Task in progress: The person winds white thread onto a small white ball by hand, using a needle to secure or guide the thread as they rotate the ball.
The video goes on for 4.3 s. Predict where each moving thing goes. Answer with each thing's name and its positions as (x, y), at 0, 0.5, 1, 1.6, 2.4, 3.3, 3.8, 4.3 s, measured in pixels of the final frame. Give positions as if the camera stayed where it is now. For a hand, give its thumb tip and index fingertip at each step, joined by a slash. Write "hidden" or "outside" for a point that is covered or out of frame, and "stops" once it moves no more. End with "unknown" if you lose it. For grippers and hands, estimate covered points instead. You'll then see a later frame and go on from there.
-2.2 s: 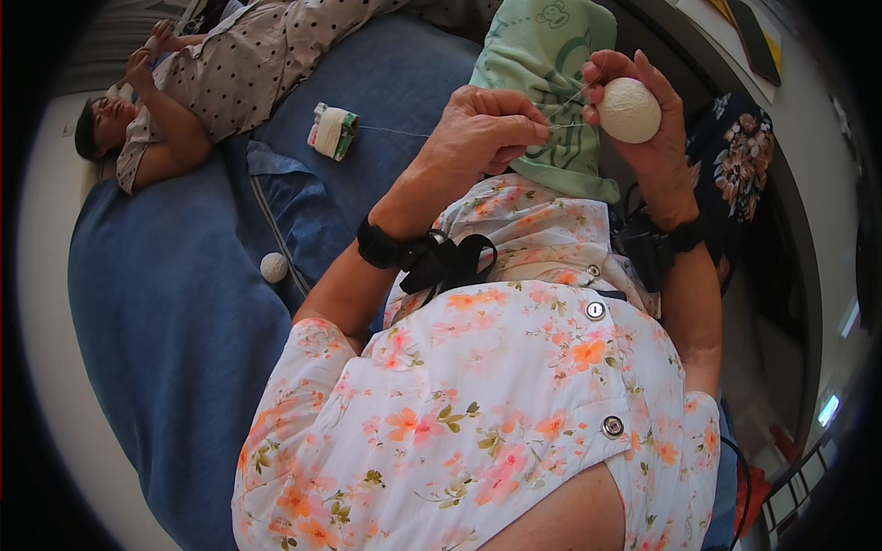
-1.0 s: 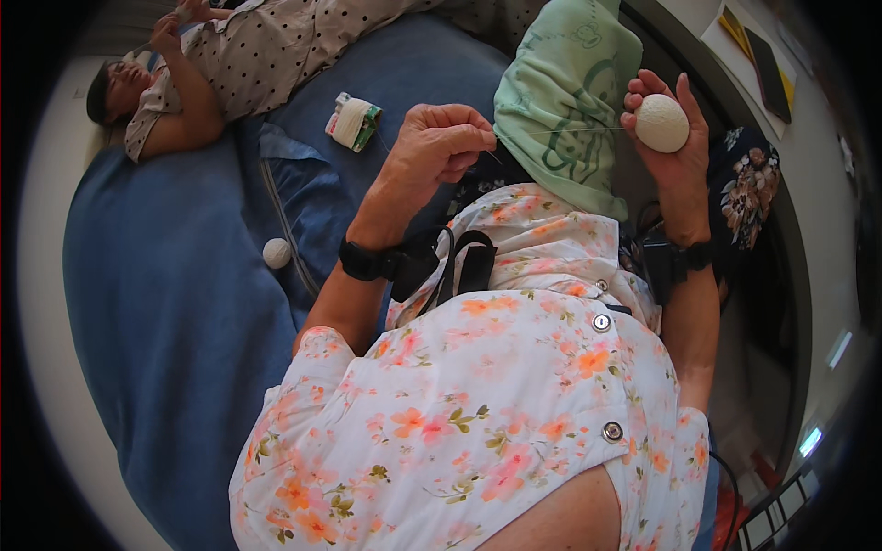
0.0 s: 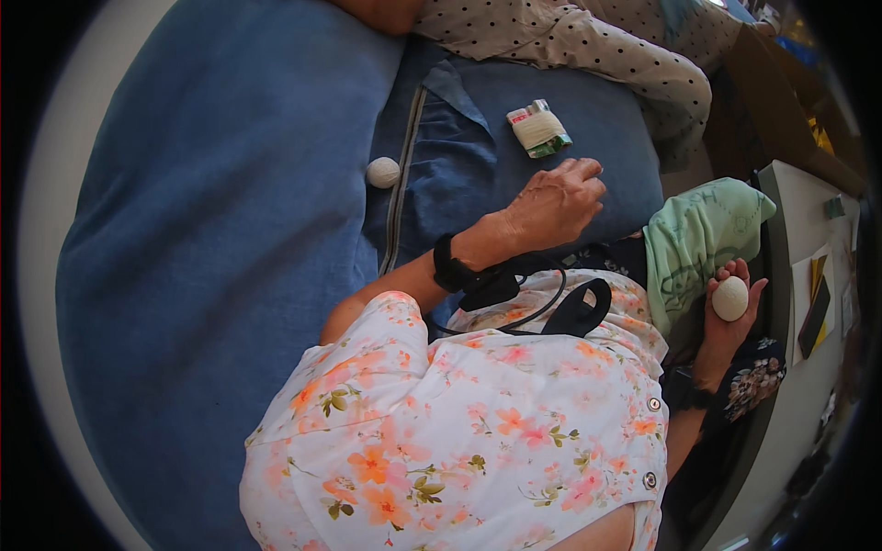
smooth cream thread ball: (730, 298) (726, 296) (725, 297) (722, 294) (722, 295) (675, 271) (629, 262) (584, 254)
white thread ball: (383, 172) (413, 154) (450, 133) (579, 176) (600, 187) (649, 218) (634, 205) (637, 213)
left hand: (595, 210)/(597, 194) (409, 155)/(410, 143) (449, 146)/(442, 128) (552, 188)/(583, 148) (570, 184)/(602, 164) (631, 181)/(646, 214) (617, 168)/(634, 204) (623, 173)/(637, 212)
right hand: (764, 282)/(740, 261) (761, 279)/(735, 258) (759, 280)/(734, 261) (755, 277)/(730, 260) (746, 278)/(727, 266) (653, 243)/(647, 245) (595, 231)/(594, 218) (648, 236)/(657, 205)

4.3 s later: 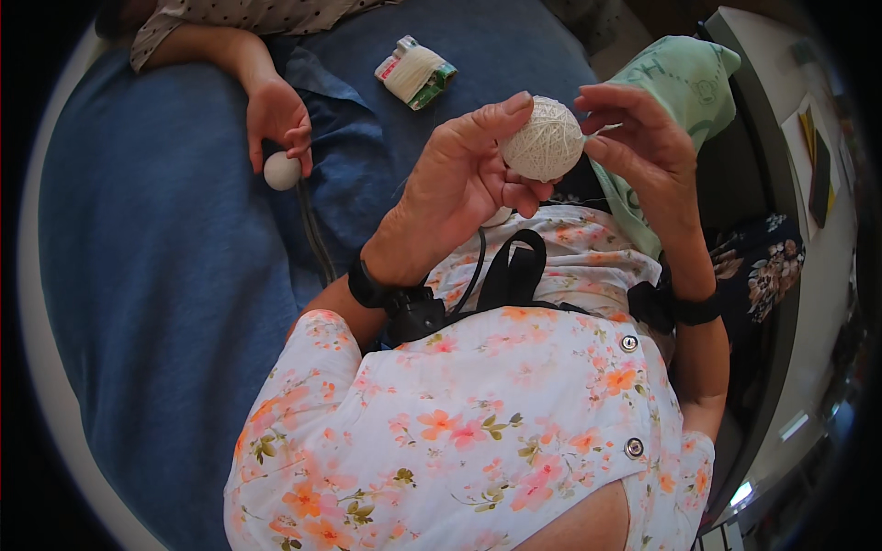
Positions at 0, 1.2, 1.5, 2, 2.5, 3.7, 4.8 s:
white thread ball: (542, 139) (582, 167) (586, 180) (589, 177) (579, 185) (529, 146) (556, 144)
left hand: (506, 90)/(551, 128) (568, 134)/(593, 162) (578, 154)/(596, 171) (559, 168)/(618, 150) (562, 157)/(606, 171) (497, 88)/(584, 139) (508, 79)/(606, 129)
right hand: (579, 154)/(578, 107) (662, 142)/(640, 137) (682, 140)/(666, 140) (714, 144)/(705, 144) (706, 143)/(703, 148) (774, 152)/(759, 147) (676, 177)/(685, 126)

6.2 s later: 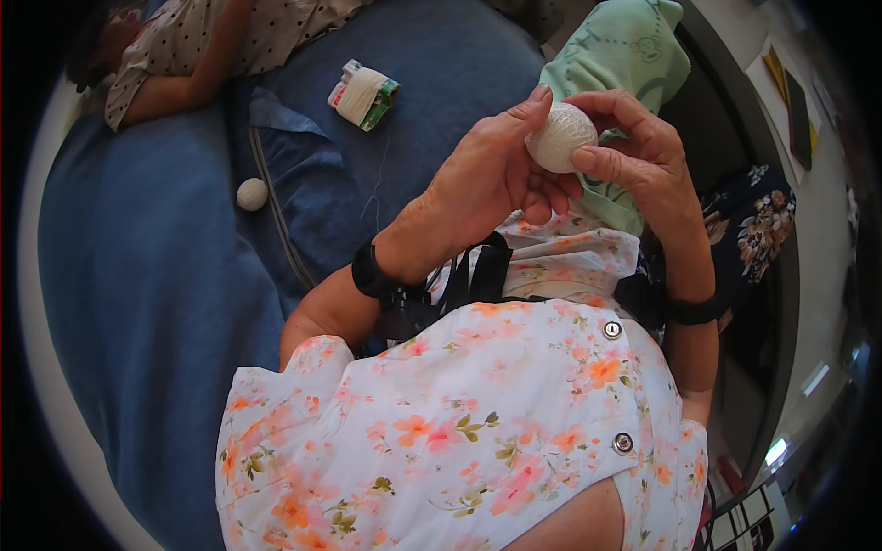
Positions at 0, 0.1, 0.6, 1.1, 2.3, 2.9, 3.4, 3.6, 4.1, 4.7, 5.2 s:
white thread ball: (561, 138) (565, 138) (625, 135) (627, 139) (612, 164) (623, 147) (620, 144) (624, 144) (630, 141) (616, 143) (625, 143)
left hand: (530, 90)/(576, 147) (532, 90)/(582, 150) (586, 163)/(591, 189) (581, 153)/(584, 180) (539, 134)/(551, 150) (499, 103)/(509, 118) (479, 83)/(490, 96) (481, 78)/(491, 88) (484, 79)/(490, 88) (471, 93)/(477, 102) (466, 89)/(476, 100)
right hand: (576, 158)/(572, 111) (583, 154)/(575, 111) (673, 136)/(625, 116) (676, 133)/(623, 121) (639, 181)/(608, 128) (653, 160)/(619, 113) (644, 164)/(619, 111) (644, 165)/(623, 109) (644, 163)/(628, 107) (633, 162)/(617, 109) (635, 167)/(621, 109)

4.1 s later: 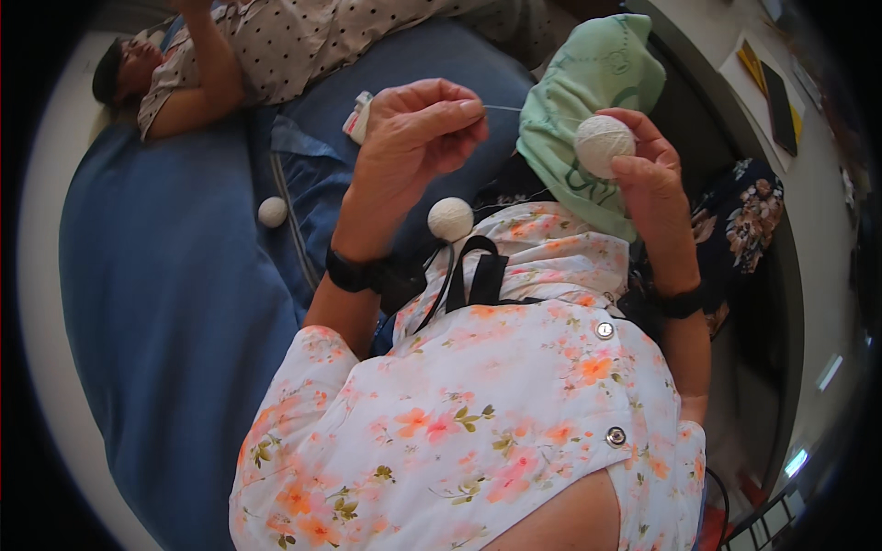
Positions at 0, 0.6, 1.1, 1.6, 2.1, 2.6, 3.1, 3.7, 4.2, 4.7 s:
white thread ball: (604, 146) (593, 149) (600, 148) (619, 154) (602, 167) (598, 172) (575, 158) (393, 110) (276, 165) (267, 157)
left hand: (469, 101)/(476, 109) (461, 114)/(467, 122) (457, 112)/(466, 120) (464, 83)/(486, 91) (454, 54)/(485, 60) (446, 65)/(466, 69) (566, 185)/(568, 110) (411, 119)/(385, 97) (280, 162)/(270, 165) (289, 156)/(272, 156)
right hand: (617, 163)/(601, 117) (608, 164)/(592, 120) (609, 167)/(595, 119) (647, 140)/(604, 124) (632, 149)/(580, 135) (606, 182)/(577, 139) (616, 162)/(567, 124) (657, 156)/(570, 121) (638, 161)/(565, 134) (631, 158)/(565, 134)

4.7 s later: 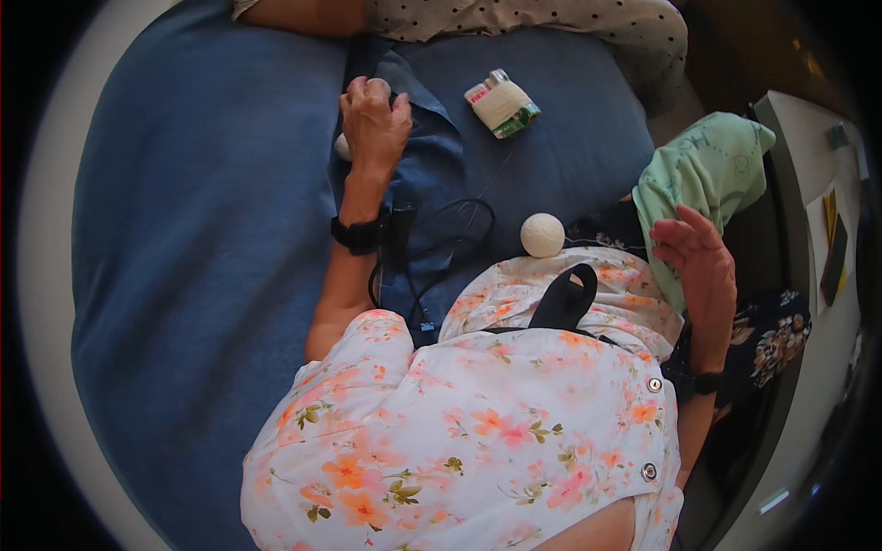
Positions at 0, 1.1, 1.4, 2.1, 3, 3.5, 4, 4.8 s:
smooth cream thread ball: (542, 236) (603, 204) (670, 227) (713, 238) (746, 226) (751, 226) (749, 234) (758, 234)
left hand: (400, 98)/(381, 89) (598, 231)/(609, 181) (649, 251)/(688, 202) (693, 260)/(726, 204) (702, 253)/(708, 240) (724, 265)/(720, 273) (722, 243)/(717, 256) (720, 265)/(714, 265)
right hand: (731, 261)/(680, 207) (718, 270)/(690, 213) (731, 262)/(704, 208) (723, 265)/(725, 203) (748, 252)/(753, 211) (745, 251)/(764, 218) (754, 255)/(756, 212) (772, 250)/(758, 218)

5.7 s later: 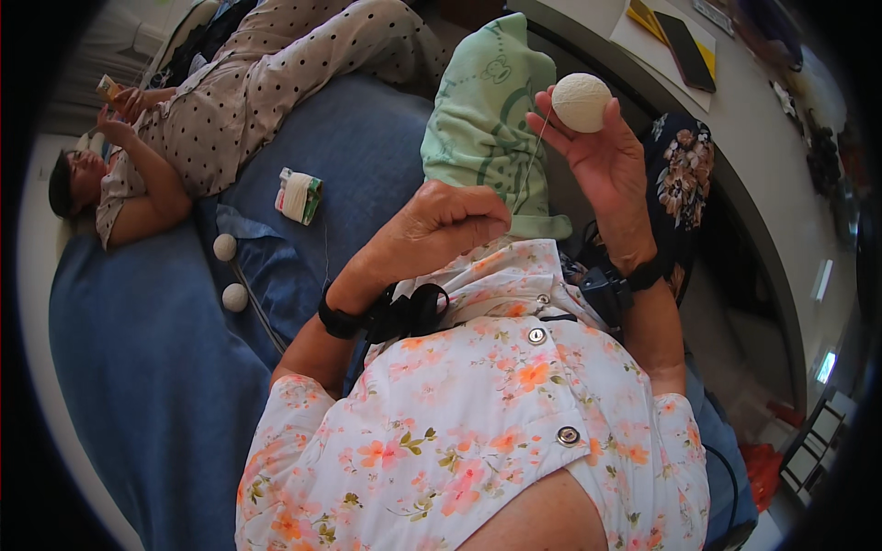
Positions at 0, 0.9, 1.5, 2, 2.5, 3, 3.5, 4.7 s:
smooth cream thread ball: (582, 103) (524, 163) (584, 115) (586, 94) (530, 149) (515, 193) (543, 175) (538, 172)
left hand: (500, 232)/(500, 232) (500, 122)/(502, 130) (520, 161)/(520, 172) (530, 211)/(528, 215) (516, 133)/(521, 142) (487, 163)/(487, 169) (476, 165)/(475, 164) (481, 194)/(488, 194)
right hand: (619, 99)/(576, 85) (539, 199)/(515, 117) (620, 133)/(566, 94) (621, 110)/(588, 81) (530, 173)/(519, 116) (552, 203)/(492, 151) (583, 178)/(514, 141) (595, 155)/(514, 137)

